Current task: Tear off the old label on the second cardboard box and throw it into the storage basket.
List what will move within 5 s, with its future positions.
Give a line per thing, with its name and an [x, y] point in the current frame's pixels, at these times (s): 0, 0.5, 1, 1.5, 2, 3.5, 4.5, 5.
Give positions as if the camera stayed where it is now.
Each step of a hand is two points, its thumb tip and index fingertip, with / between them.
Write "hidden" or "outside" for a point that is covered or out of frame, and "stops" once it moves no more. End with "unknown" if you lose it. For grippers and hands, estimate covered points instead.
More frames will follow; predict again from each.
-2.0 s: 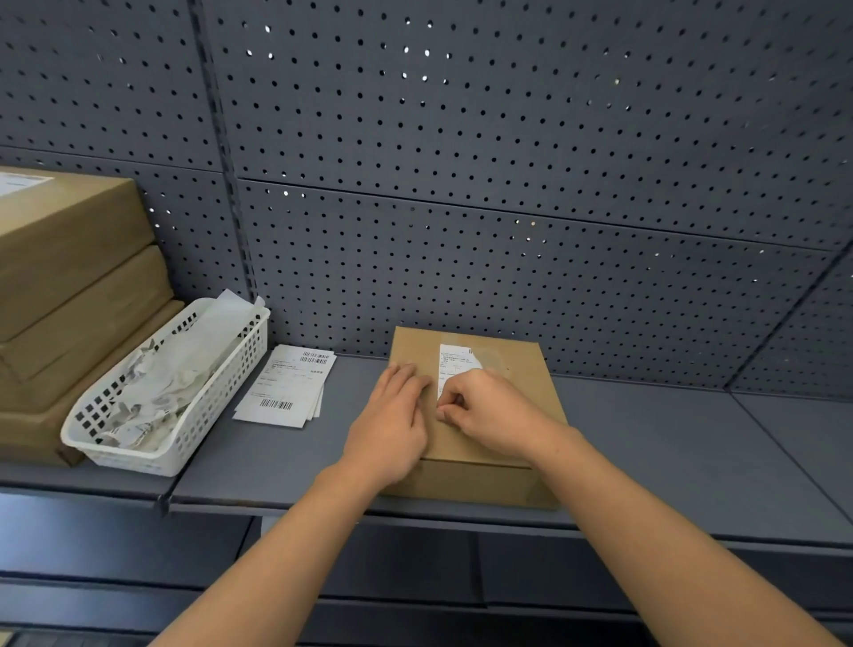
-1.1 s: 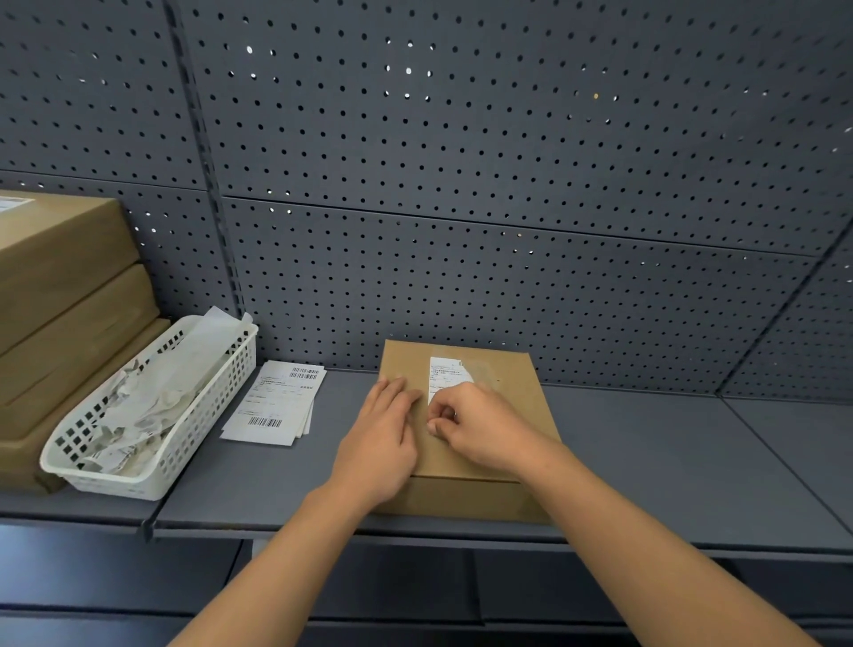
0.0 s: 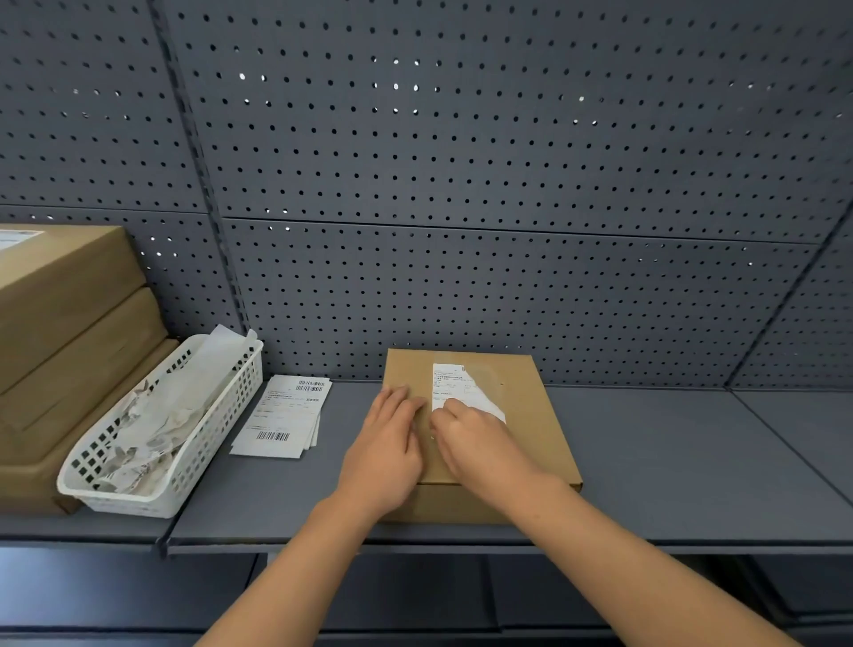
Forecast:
left hand: [405, 423]/[421, 394] [406, 420]/[422, 393] [408, 419]/[424, 392] [407, 420]/[423, 394] [406, 419]/[422, 391] [405, 419]/[422, 392] [408, 419]/[424, 391] [428, 408]/[416, 402]
right hand: [447, 449]/[443, 440] [436, 423]/[437, 430] [444, 421]/[448, 427] [430, 432]/[438, 434] [434, 429]/[433, 422] [448, 407]/[450, 413] [460, 382]/[462, 393] [453, 367]/[462, 391]

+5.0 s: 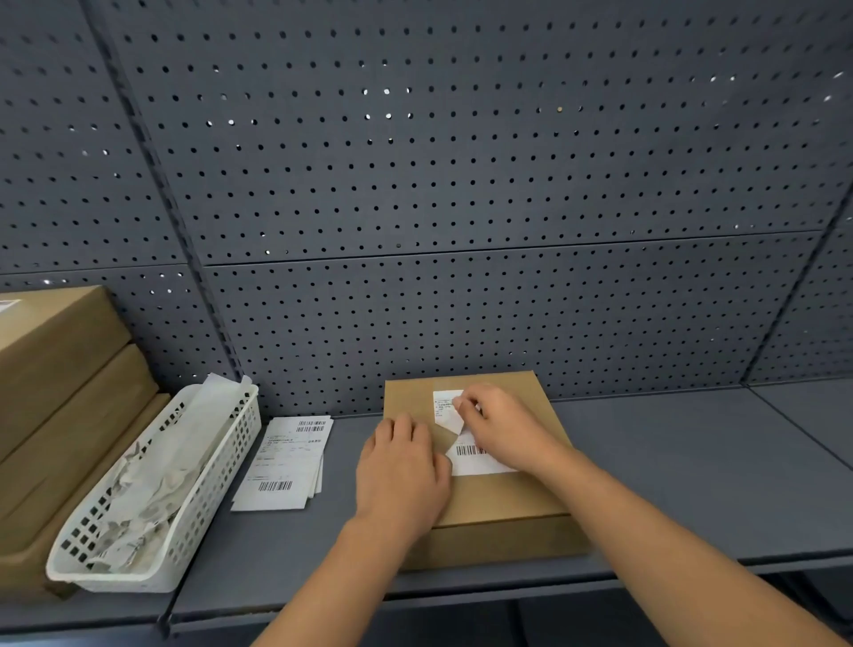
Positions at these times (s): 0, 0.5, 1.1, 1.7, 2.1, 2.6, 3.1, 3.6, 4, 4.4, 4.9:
large torn white label piece: [448, 408] [465, 403] [483, 387] [491, 385] [477, 389] [489, 395] [481, 403] [478, 384] [394, 379] [429, 395] [420, 400]
left hand: [435, 445]/[422, 437] [436, 441]/[424, 429] [434, 440]/[425, 430] [439, 444]/[427, 429] [439, 445]/[425, 430] [440, 443]/[425, 429] [434, 442]/[422, 430] [459, 400]/[453, 380] [378, 388]/[382, 382] [412, 402]/[428, 381] [389, 400]/[426, 388]
right hand: [457, 398]/[469, 421] [489, 385]/[486, 406] [521, 365]/[509, 384] [530, 362]/[519, 383] [499, 375]/[494, 395] [509, 371]/[510, 397] [519, 364]/[507, 385] [530, 339]/[513, 360] [506, 384]/[499, 393] [441, 374]/[439, 396] [412, 383]/[441, 368]

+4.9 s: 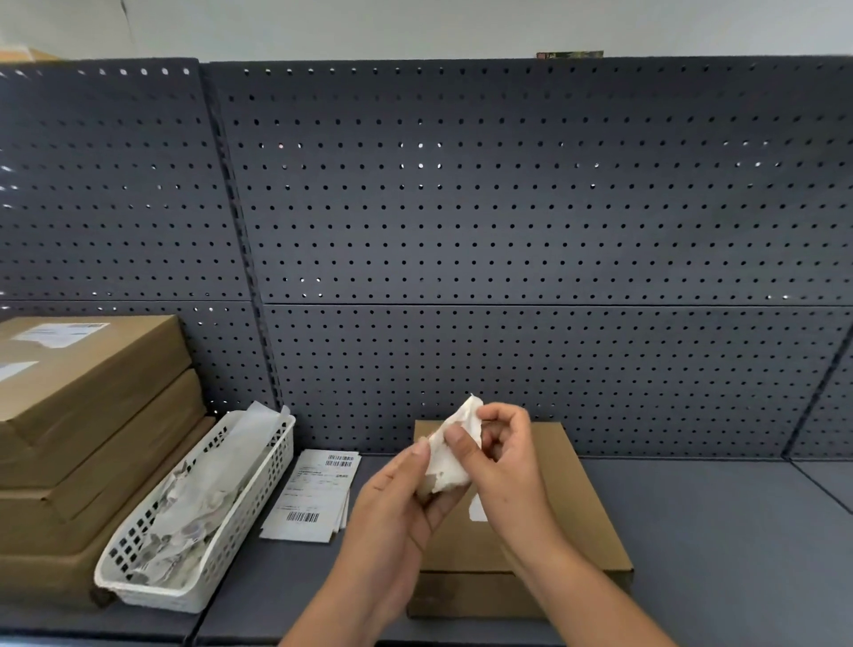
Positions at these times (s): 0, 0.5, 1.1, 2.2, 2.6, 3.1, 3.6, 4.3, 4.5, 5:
large torn white label piece: [453, 444] [456, 464] [441, 470] [395, 475] [331, 467] [210, 466] hidden hidden hidden hidden
left hand: [425, 442]/[461, 433] [449, 462]/[453, 451] [430, 472]/[436, 463] [384, 466]/[378, 458] [317, 458]/[314, 444] [209, 464]/[218, 454] [224, 498]/[246, 506] [227, 472]/[241, 465] [238, 462]/[256, 454] [383, 468]/[400, 458]
right hand: [447, 427]/[474, 416] [441, 445]/[460, 435] [460, 428]/[440, 437] [437, 499]/[412, 474] [447, 500]/[428, 485] [434, 511]/[420, 493] [439, 508]/[422, 500] [459, 501]/[441, 500] [469, 495]/[451, 493] [514, 502]/[500, 486]

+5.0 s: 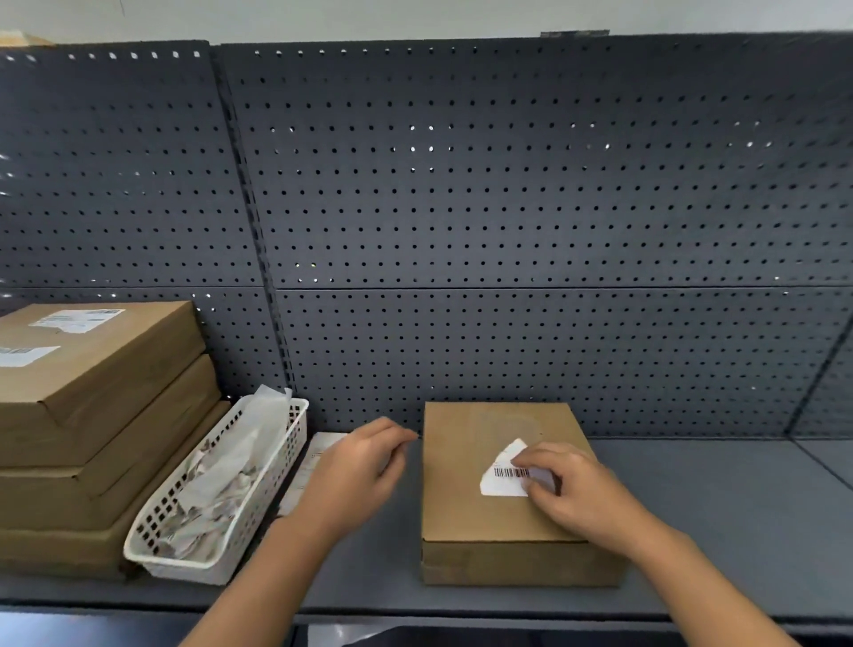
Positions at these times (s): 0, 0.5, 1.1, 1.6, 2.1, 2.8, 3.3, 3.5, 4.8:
left hand: [399, 445]/[415, 437] [455, 473]/[464, 466] [460, 476]/[467, 470] [457, 476]/[467, 468] [453, 477]/[466, 468] stops
right hand: [526, 478]/[512, 463] [552, 487]/[538, 459] [556, 485]/[543, 472] [552, 474]/[548, 475] [550, 487]/[535, 480] [555, 496]/[547, 487] [560, 486]/[559, 495] [578, 488]/[562, 492] [540, 473]/[541, 471]

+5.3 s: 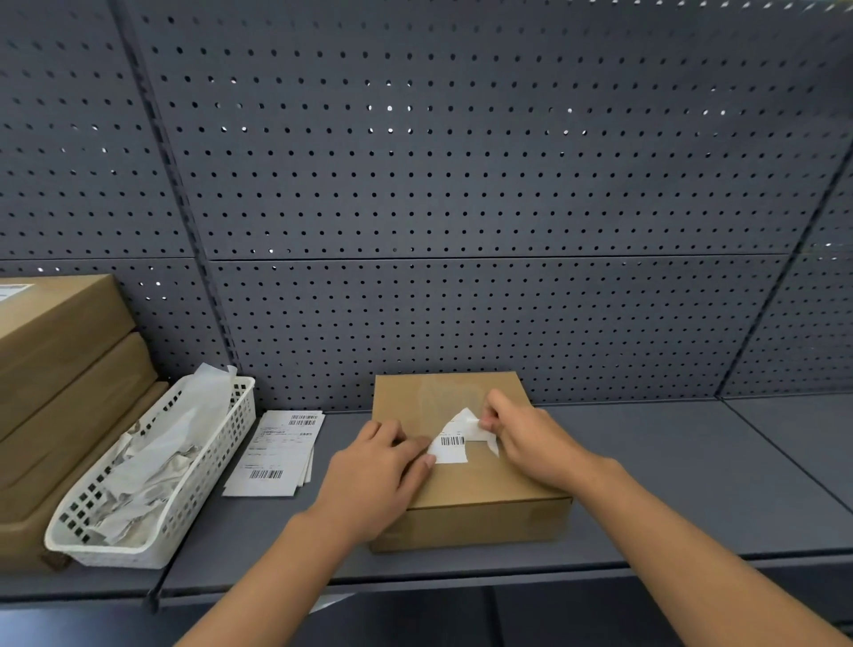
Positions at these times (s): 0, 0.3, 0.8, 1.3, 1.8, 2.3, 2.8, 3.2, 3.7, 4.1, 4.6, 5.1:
small torn white label piece: [477, 430] [478, 428] [506, 373] [450, 402] [435, 412] [437, 413] [435, 414] [435, 414] [436, 413] [436, 413] [445, 419] [445, 420]
left hand: [430, 453]/[429, 435] [456, 441]/[432, 425] [467, 447]/[447, 430] [441, 408]/[446, 407] [428, 416]/[429, 404] [432, 418]/[433, 409] [430, 418]/[430, 413] [431, 419]/[431, 413] [430, 417]/[430, 411] [431, 416]/[430, 412] [441, 424]/[438, 425] [440, 425]/[438, 425]
right hand: [498, 422]/[497, 425] [483, 417]/[491, 424] [520, 364]/[523, 374] [496, 379]/[491, 392] [489, 421]/[483, 420] [496, 418]/[491, 426] [493, 426]/[484, 424] [492, 424]/[488, 429] [493, 423]/[488, 428] [480, 423]/[487, 424] [492, 411]/[493, 419] [480, 416]/[488, 425]

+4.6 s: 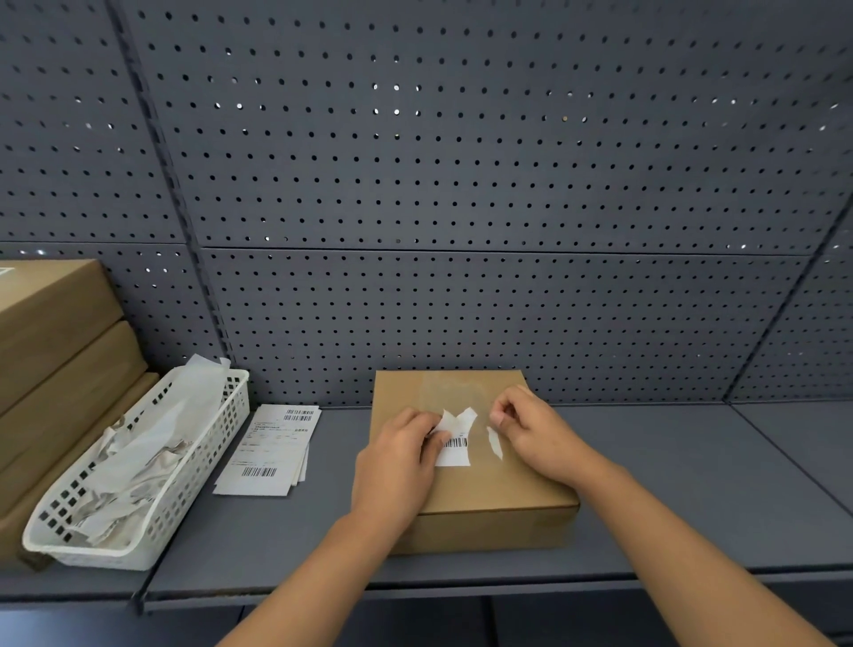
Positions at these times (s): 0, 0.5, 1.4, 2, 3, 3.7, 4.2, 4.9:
small torn white label piece: [448, 420] [448, 421] [449, 423] [451, 425] [430, 389] [426, 413] [424, 436] [216, 403]
thin white label sliver: [494, 443] [494, 443] [495, 443] [496, 447] [454, 400] hidden hidden hidden
left hand: [444, 425]/[440, 427] [442, 426]/[440, 427] [442, 426]/[442, 426] [443, 427]/[441, 426] [430, 395]/[441, 402] [406, 402]/[433, 422] [428, 450]/[426, 433] [209, 404]/[221, 393]
right hand: [497, 413]/[497, 422] [484, 417]/[492, 427] [492, 420]/[495, 429] [506, 429]/[507, 438] [450, 404]/[459, 386] [438, 420]/[446, 417] [437, 431]/[420, 431] [458, 453]/[445, 441]

